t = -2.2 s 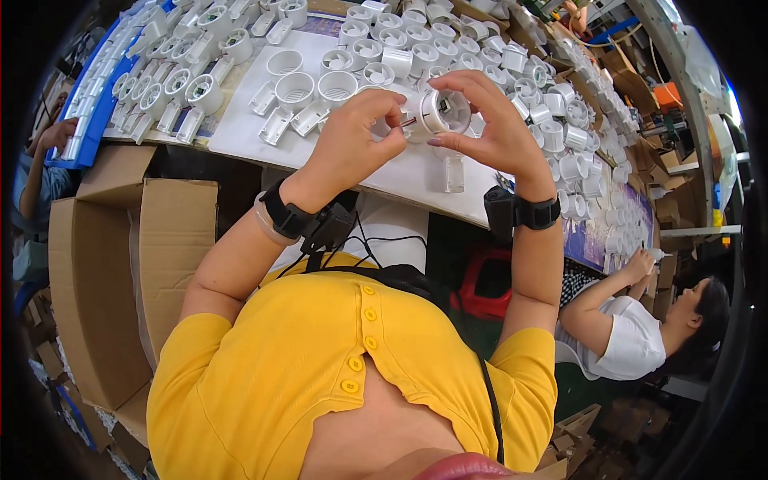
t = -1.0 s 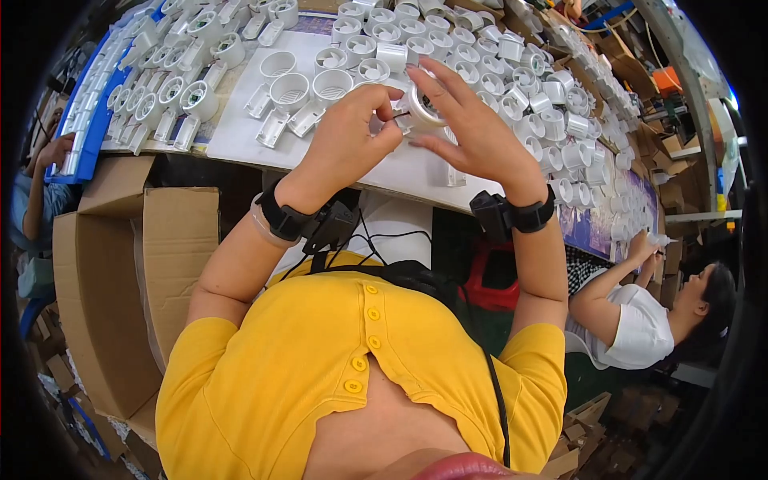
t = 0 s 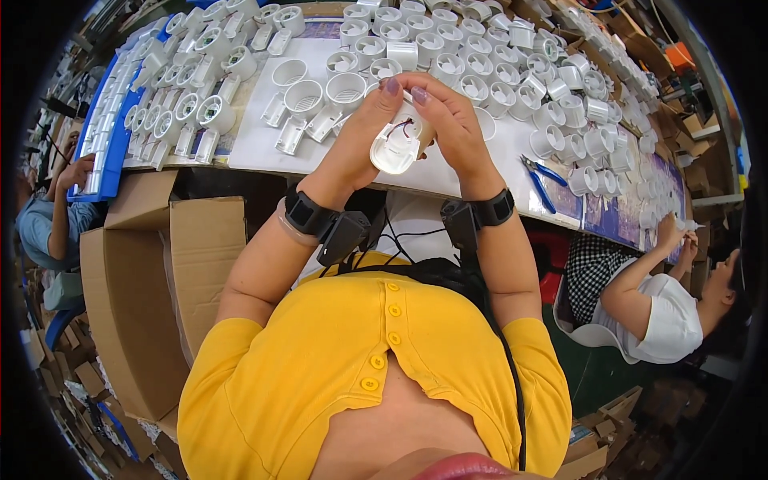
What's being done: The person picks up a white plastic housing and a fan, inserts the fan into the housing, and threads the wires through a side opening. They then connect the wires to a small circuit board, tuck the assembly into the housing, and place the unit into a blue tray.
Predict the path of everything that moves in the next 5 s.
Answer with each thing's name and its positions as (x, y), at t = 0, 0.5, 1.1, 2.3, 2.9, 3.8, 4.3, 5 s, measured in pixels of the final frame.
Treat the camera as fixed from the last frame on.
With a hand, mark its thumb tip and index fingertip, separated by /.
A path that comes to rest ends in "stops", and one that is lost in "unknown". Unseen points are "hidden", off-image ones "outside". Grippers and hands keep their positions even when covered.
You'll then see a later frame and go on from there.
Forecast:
white fan housing with wired insert: (402, 126) (400, 121) (373, 107) (372, 129) (372, 146) (364, 148) (369, 158) (372, 149)
left hand: (384, 79)/(418, 94) (380, 76)/(406, 79) (370, 80)/(366, 68) (381, 134)/(361, 99) (387, 170)/(382, 110) (382, 167)/(367, 113) (388, 179)/(380, 123) (393, 176)/(376, 113)
right hand: (421, 95)/(390, 84) (418, 93)/(399, 74) (406, 129)/(399, 117) (395, 131)/(391, 130) (399, 118)/(395, 131) (395, 152)/(404, 156) (390, 136)/(389, 146) (385, 114)/(374, 116)

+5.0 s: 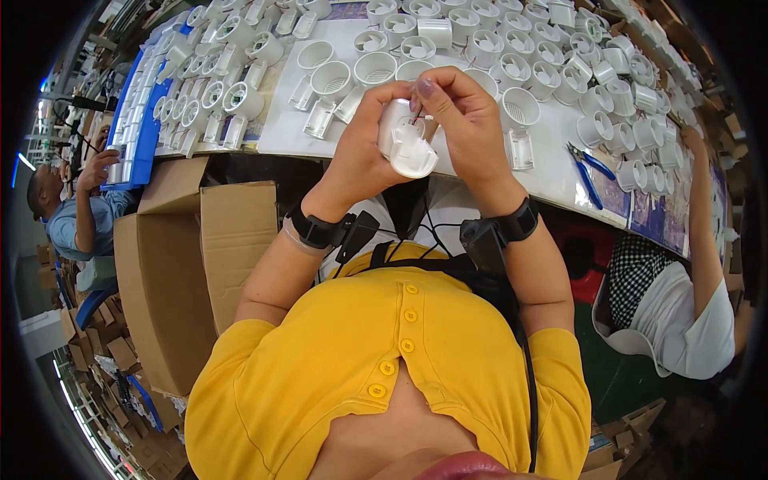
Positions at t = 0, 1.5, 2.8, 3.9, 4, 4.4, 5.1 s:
white fan housing with wired insert: (404, 133) (422, 137) (413, 123) (403, 123) (404, 122) (395, 107) (402, 101)
left hand: (429, 162)/(408, 94) (437, 159)/(408, 70) (431, 149)/(389, 66) (429, 146)/(403, 88) (430, 147)/(403, 87) (424, 131)/(391, 77) (428, 108)/(405, 69)
right hand: (416, 95)/(405, 97) (420, 92)/(400, 93) (418, 87)/(400, 87) (414, 108)/(403, 83) (413, 108)/(403, 84) (428, 64)/(406, 57) (445, 83)/(431, 65)

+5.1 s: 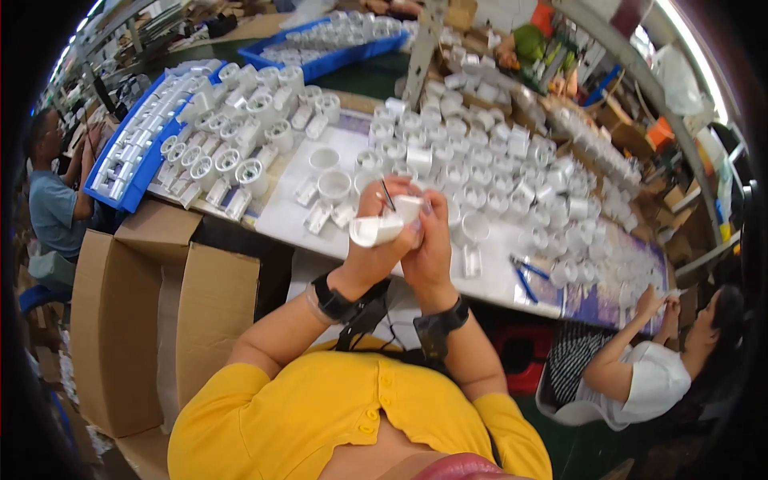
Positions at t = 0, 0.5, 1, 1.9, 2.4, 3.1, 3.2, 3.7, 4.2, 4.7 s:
white fan housing with wired insert: (396, 218) (382, 242) (390, 273) (387, 261) (419, 251) (397, 264) (390, 269) (377, 252) (373, 254) (388, 282)
left hand: (415, 227)/(404, 195) (404, 246)/(388, 216) (415, 298)/(372, 235) (372, 248)/(376, 218) (416, 280)/(404, 230) (380, 276)/(376, 230) (370, 264)/(375, 233) (352, 245)/(367, 234) (373, 274)/(355, 239) (377, 306)/(372, 250)
right hand: (428, 209)/(420, 194) (424, 224)/(409, 218) (428, 246)/(401, 231) (388, 288)/(401, 212) (449, 246)/(432, 206) (434, 253)/(411, 227) (424, 254)/(403, 230) (393, 255)/(386, 230) (378, 254)/(382, 220) (400, 273)/(373, 240)

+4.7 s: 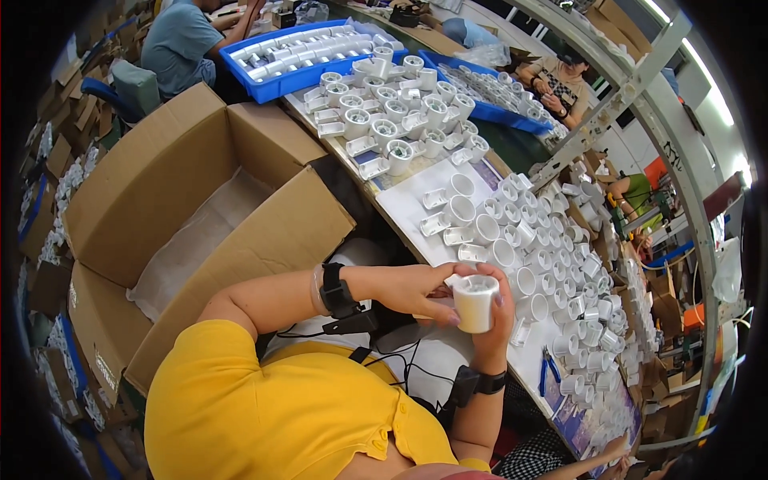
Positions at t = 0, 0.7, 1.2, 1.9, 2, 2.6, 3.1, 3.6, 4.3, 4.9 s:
white fan housing with wired insert: (474, 301) (350, 67) (383, 75) (417, 93) (417, 93) hidden hidden hidden hidden hidden
white plastic housing with handle: (458, 187) (458, 187) (458, 187) (457, 186) (455, 184) (473, 148) (462, 252) (457, 261) (490, 252) (470, 278)
white round fan insert with wires: (564, 346) (564, 346) (564, 346) (564, 346) (564, 346) (564, 346) (566, 342) (591, 330) (513, 298) (487, 319)
left hand: (456, 315)/(469, 272) (350, 79)/(341, 78) (382, 85)/(371, 80) (435, 198)/(441, 161) (436, 201)/(437, 163) (435, 161)/(447, 154) (433, 272)/(448, 259) (440, 287)/(450, 272) (498, 283)/(500, 265) (462, 305)/(474, 273)
right hand: (498, 296)/(482, 263) (475, 335)/(470, 329) (475, 342)/(471, 338) (460, 345)/(460, 337) (462, 353)/(463, 345) (491, 362)/(492, 354) (562, 344)/(578, 342) (588, 334)/(585, 321) (529, 314)/(510, 287) (470, 319)/(485, 298)

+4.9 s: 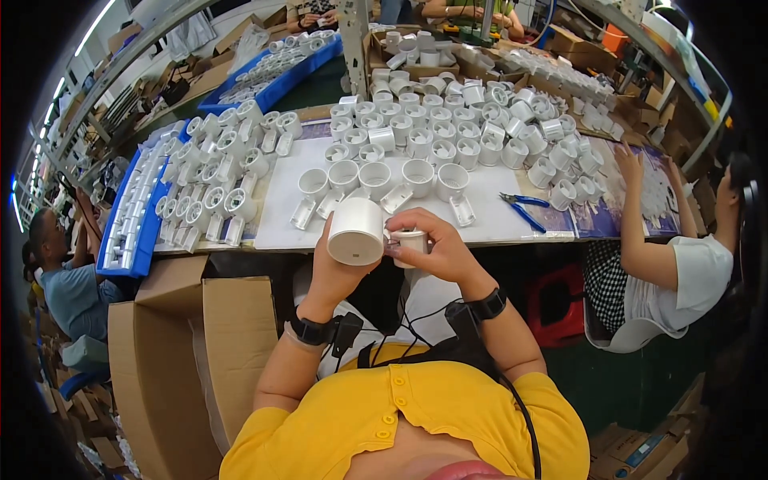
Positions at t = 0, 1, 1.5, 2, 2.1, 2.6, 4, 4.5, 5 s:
white plastic housing with handle: (356, 232) (365, 217) (351, 220) (361, 207) (355, 204) (365, 206) (374, 211) (371, 206) (371, 197)
white round fan insert with wires: (408, 242) (405, 207) (397, 206) (399, 200) (397, 200) hidden (402, 235) (403, 240) (405, 225)
left hand: (383, 251)/(364, 219) (387, 228)/(375, 211) (376, 237)/(359, 215) (377, 223)/(353, 202) (374, 221)/(348, 200) (375, 224)/(347, 194) (374, 234)/(369, 196) (372, 231)/(368, 199) (374, 221)/(366, 194)
right hand: (398, 255)/(391, 228) (400, 230)/(401, 223) (402, 216)/(399, 210) (402, 211)/(401, 209) (399, 214)/(399, 212) (386, 221)/(387, 217) (392, 221)/(389, 219) (389, 219)/(388, 203) (395, 204)/(402, 199)

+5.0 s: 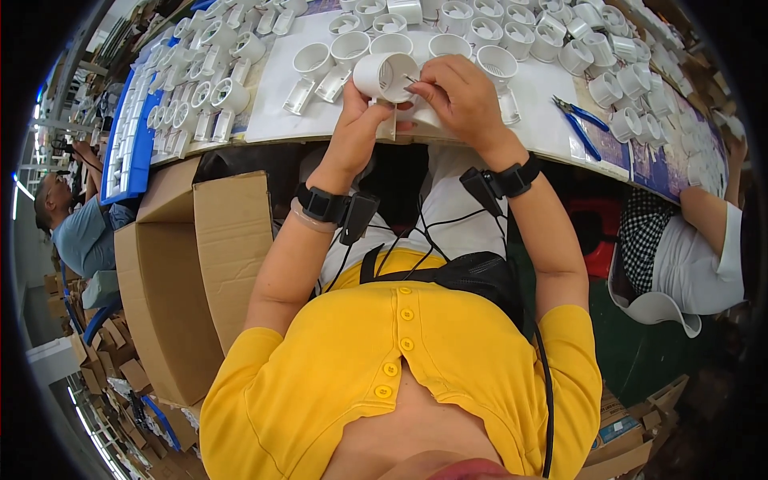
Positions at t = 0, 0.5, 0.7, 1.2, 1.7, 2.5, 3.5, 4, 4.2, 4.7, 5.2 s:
white round fan insert with wires: (428, 115) hidden hidden hidden hidden hidden (416, 113) stops
left hand: (389, 106)/(381, 74) (389, 98)/(377, 65) stops
right hand: (417, 87)/(428, 81) (409, 95)/(409, 87) (408, 93)/(408, 86) (411, 97)/(407, 92) (405, 97)/(405, 90) (404, 97)/(398, 95) (402, 99)/(394, 95) (396, 97)/(391, 94) (395, 96)/(393, 92) (392, 96)/(391, 90) (400, 99)/(400, 92)

